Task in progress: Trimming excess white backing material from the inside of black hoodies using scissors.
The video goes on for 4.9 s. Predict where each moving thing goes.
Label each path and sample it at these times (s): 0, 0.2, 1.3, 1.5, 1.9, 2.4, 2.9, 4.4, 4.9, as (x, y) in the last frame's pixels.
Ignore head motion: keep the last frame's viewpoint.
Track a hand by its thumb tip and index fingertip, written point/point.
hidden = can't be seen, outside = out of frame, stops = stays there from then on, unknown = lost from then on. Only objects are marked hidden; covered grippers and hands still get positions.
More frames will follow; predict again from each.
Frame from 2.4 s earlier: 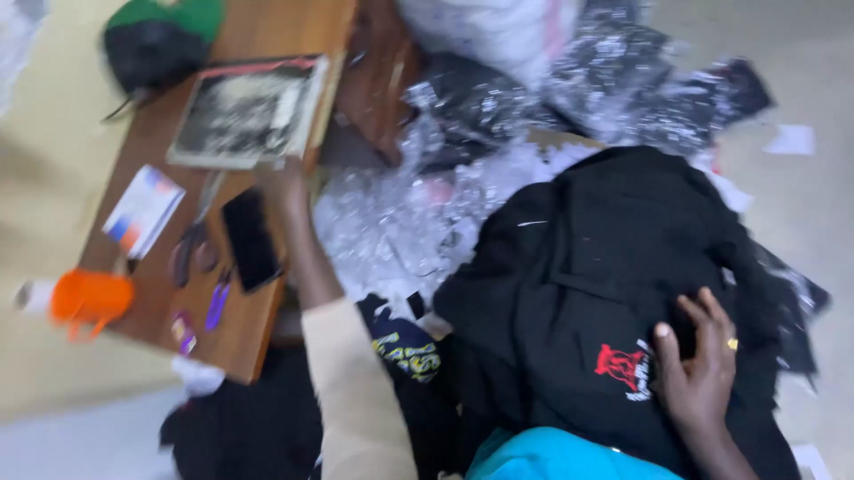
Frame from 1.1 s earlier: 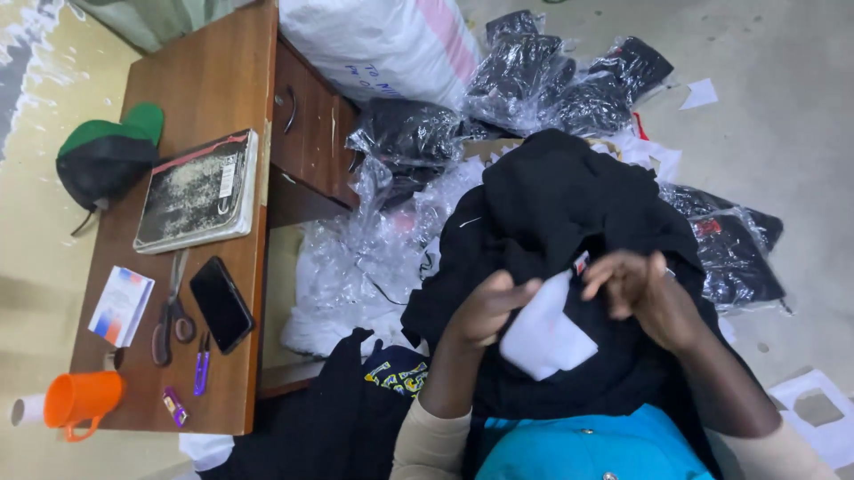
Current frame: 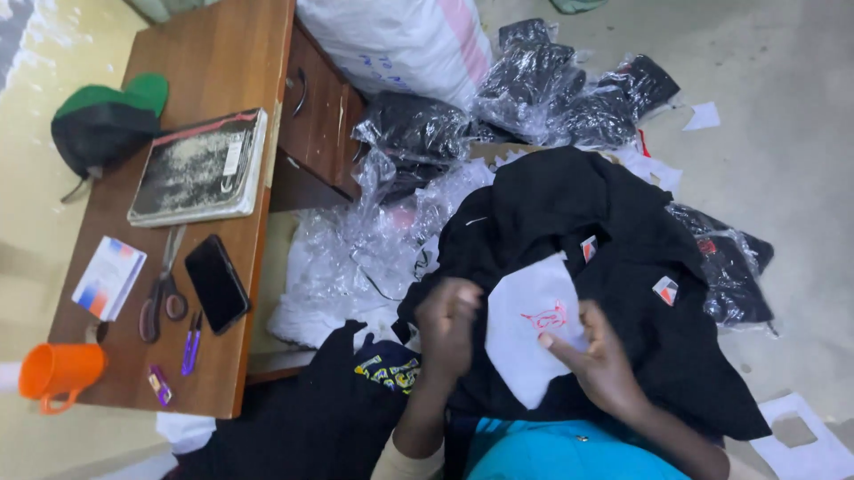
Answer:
large black-handled scissors: (166, 277) (166, 277) (177, 278) (190, 287) (142, 340) (498, 397) (500, 378) (484, 367) (490, 361)
black hoodie with red logo: (594, 280) (589, 282) (560, 249) (577, 253) (580, 256) (593, 267) (583, 273) (579, 258) (582, 259)
white backing sheet: (534, 327) (544, 321) (558, 279) (562, 282) (592, 271) (565, 226) (548, 247) (580, 285) (573, 303)
left hand: (470, 297)/(478, 294) (518, 330)/(506, 313) (187, 296)/(166, 305) (202, 313)/(185, 325) (154, 391)/(154, 390) (502, 418)/(493, 410) (512, 415)/(512, 397) (477, 405)/(470, 393) (488, 395)/(480, 375)
right hand: (547, 344)/(558, 321) (561, 341)/(570, 320) (544, 327)/(574, 334) (547, 329)/(578, 340) (603, 289)/(587, 279) (582, 216)/(562, 204) (558, 250)/(549, 254) (577, 306)/(607, 324) (561, 346)/(554, 338)

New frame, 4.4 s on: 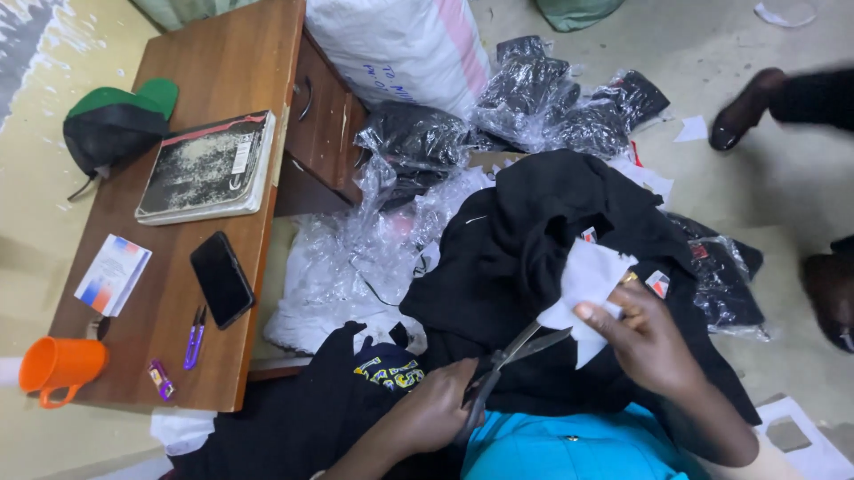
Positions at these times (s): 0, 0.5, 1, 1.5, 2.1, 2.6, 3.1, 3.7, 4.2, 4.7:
large black-handled scissors: (499, 360) (514, 351) (507, 343) (486, 271) (462, 224) (453, 240) (484, 281) (519, 252) (464, 289) (432, 283)
black hoodie with red logo: (587, 267) (589, 268) (591, 271) (595, 277) (573, 287) (577, 309) (600, 197) (610, 266) stops
white backing sheet: (587, 293) (579, 311) (559, 323) (560, 287) (522, 289) (509, 315) (474, 79) (536, 293) (524, 297) (525, 304)
left hand: (479, 408)/(472, 396) (491, 398)/(483, 379) (483, 389)/(474, 386) (538, 329)/(512, 304) (486, 289)/(488, 265) (472, 301)/(474, 291) (537, 347)/(554, 332) (507, 287)/(503, 270) (493, 308)/(476, 303) (468, 297)/(459, 292)
right hand: (584, 313)/(613, 333) (565, 353)/(558, 345) (543, 357)/(540, 342) (579, 314)/(565, 295) (583, 276)/(577, 255) (534, 298)/(534, 299) (524, 101)/(526, 92) (556, 308)/(565, 330) (526, 353)/(517, 337) (507, 353)/(529, 344)

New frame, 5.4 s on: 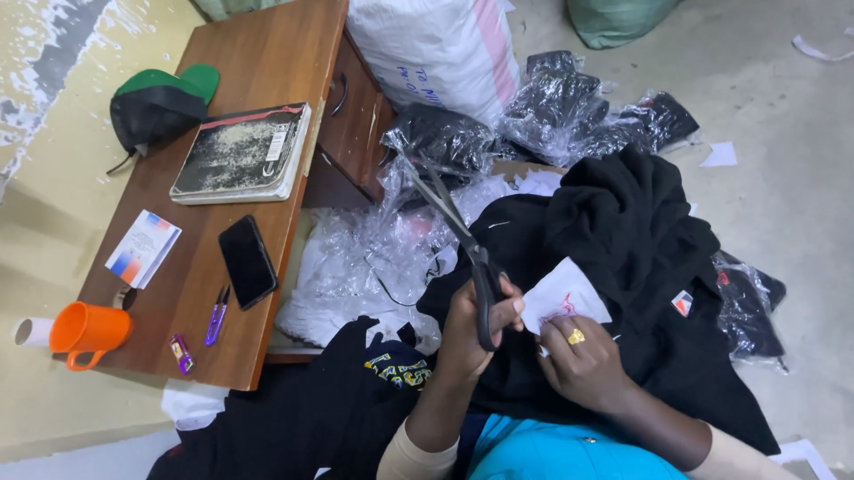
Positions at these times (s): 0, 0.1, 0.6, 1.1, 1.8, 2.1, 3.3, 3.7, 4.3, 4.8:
large black-handled scissors: (478, 256) (472, 257) (570, 381) (576, 359) (544, 343) (513, 349) (525, 328) (571, 259) outside (205, 394)
black hoodie with red logo: (627, 273) (633, 271) (633, 242) (644, 243) (635, 241) (646, 248) (630, 284) (627, 274) (200, 414) (344, 378)
white backing sheet: (563, 296) (574, 293) (662, 280) (646, 286) (630, 343) (659, 352) (554, 359) (598, 355) (645, 283) (569, 184)
left hand: (520, 308)/(511, 295) (518, 306)/(508, 288) (546, 431)/(549, 417) (570, 404)/(567, 383) (493, 357)/(495, 336) (470, 375)/(469, 361) (515, 377)/(491, 375) (578, 306)/(557, 280) outside (231, 393)/(225, 387)
right hand: (543, 344)/(543, 329) (557, 341)/(563, 338) (662, 290)/(649, 293) (635, 320)/(638, 340) (666, 320)/(626, 298) (662, 350)/(649, 343) (569, 393)/(541, 375) (590, 370)/(593, 361) (635, 283)/(640, 274) (571, 149)/(595, 150)

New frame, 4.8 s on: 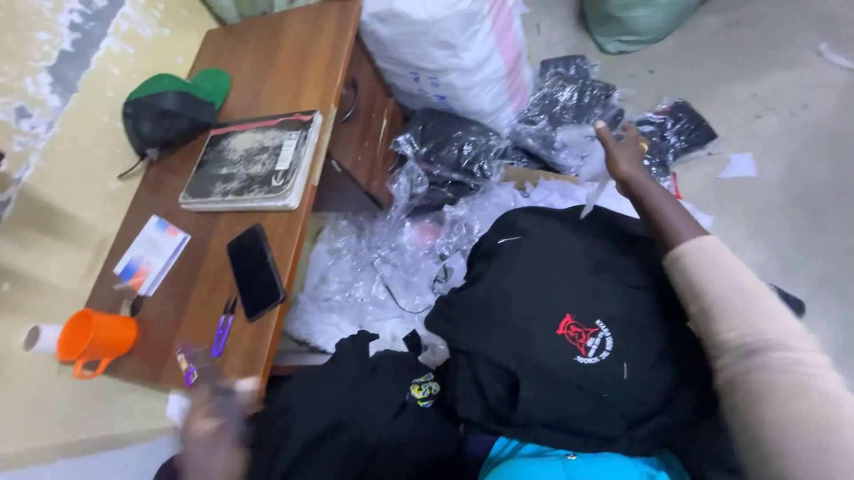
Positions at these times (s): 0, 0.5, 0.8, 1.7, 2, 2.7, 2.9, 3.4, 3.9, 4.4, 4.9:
large black-handled scissors: (220, 397) (552, 294) (592, 282) (511, 257) (569, 297) (497, 258) (563, 298) (524, 251) (670, 335) (551, 396) (555, 373)
black hoodie with red logo: (574, 327) (645, 293) (745, 323) (693, 337) (741, 359) (691, 348) (748, 367) (725, 370) (753, 381) (794, 375) (847, 398)
white backing sheet: hidden hidden (638, 312) (589, 311) (558, 251) (603, 284) (607, 279) (611, 286) (632, 268) (657, 268) (659, 277)
left hand: (245, 396)/(240, 389) (571, 354)/(563, 345) (618, 322)/(597, 313) (547, 302)/(538, 289) (611, 335)/(603, 308) (526, 275)/(508, 266) (591, 315)/(568, 290) (568, 295)/(546, 283) (617, 355)/(619, 335) (536, 434)/(526, 427) (541, 425)/(522, 406)
right hand: (597, 129)/(623, 128) (627, 330)/(656, 324) (615, 365)/(599, 345) (603, 329)/(621, 349) (576, 257)/(590, 276) (619, 275)/(627, 285) (610, 287)/(622, 295) (647, 281)/(659, 268) (611, 316)/(608, 317) (665, 263)/(649, 249) (660, 283)/(655, 285)

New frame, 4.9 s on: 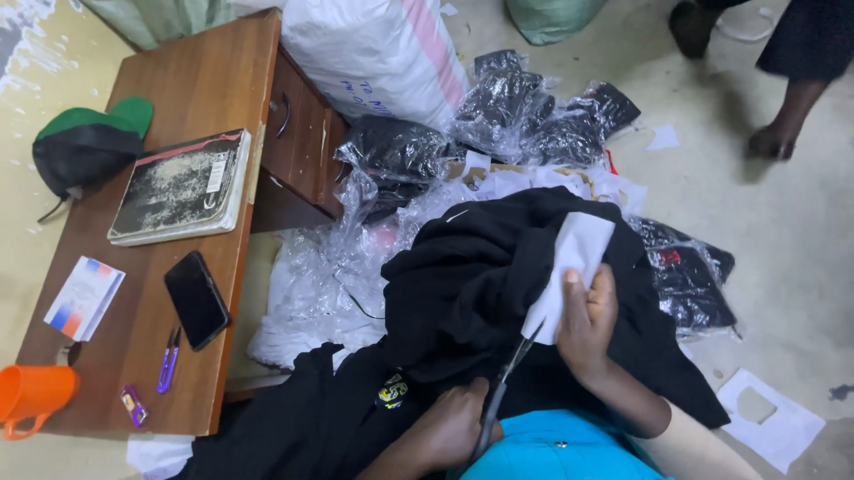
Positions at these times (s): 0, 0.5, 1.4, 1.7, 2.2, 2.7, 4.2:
large black-handled scissors: (503, 379) (503, 380) (489, 354) (476, 368) (492, 369) (499, 363) (450, 250)
white backing sheet: (571, 273) (568, 286) (564, 315) (591, 312) (572, 332) (565, 341) (521, 301)
left hand: (494, 431)/(476, 416) (494, 433)/(477, 423) (453, 381)/(446, 375) (437, 397)/(433, 387) (461, 412)/(454, 409) (468, 403)/(458, 401) (483, 301)/(474, 294)
right hand: (572, 278)/(570, 280) (565, 303)/(565, 300) (587, 306)/(566, 293) (593, 307)/(583, 293) (573, 341)/(564, 330) (569, 348)/(561, 334) (567, 338)/(560, 299)

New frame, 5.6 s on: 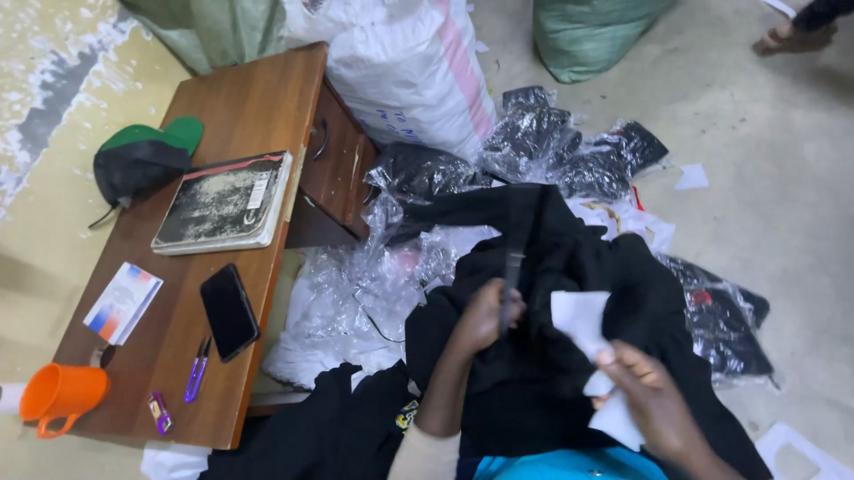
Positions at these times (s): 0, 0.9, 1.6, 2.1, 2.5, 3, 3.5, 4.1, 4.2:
large black-handled scissors: (512, 273) (514, 404) (502, 386) (486, 388) (500, 414) (504, 412) (508, 399) (503, 394) (501, 397)
black hoodie with red logo: (560, 320) (542, 317) (539, 317) (547, 314) (537, 311) (528, 306) stops
white backing sheet: (587, 333) (580, 324) (541, 348) (585, 367) (607, 374) (610, 370) (592, 372) (558, 394) (552, 396)
left hand: (503, 290)/(512, 297) (500, 458)/(488, 442) (495, 434)/(485, 426) (453, 408)/(442, 398) (475, 458)/(467, 447) (459, 452)/(459, 435) (479, 449)/(472, 436) (468, 438)/(465, 426) (467, 437)/(463, 430)
right hand: (605, 361)/(588, 356) (576, 347)/(570, 360) (552, 363)/(545, 346) (581, 346)/(572, 347) (606, 359)/(603, 337) (607, 371)/(606, 340) (599, 376)/(586, 359) (555, 406)/(563, 392) (548, 410)/(556, 399)

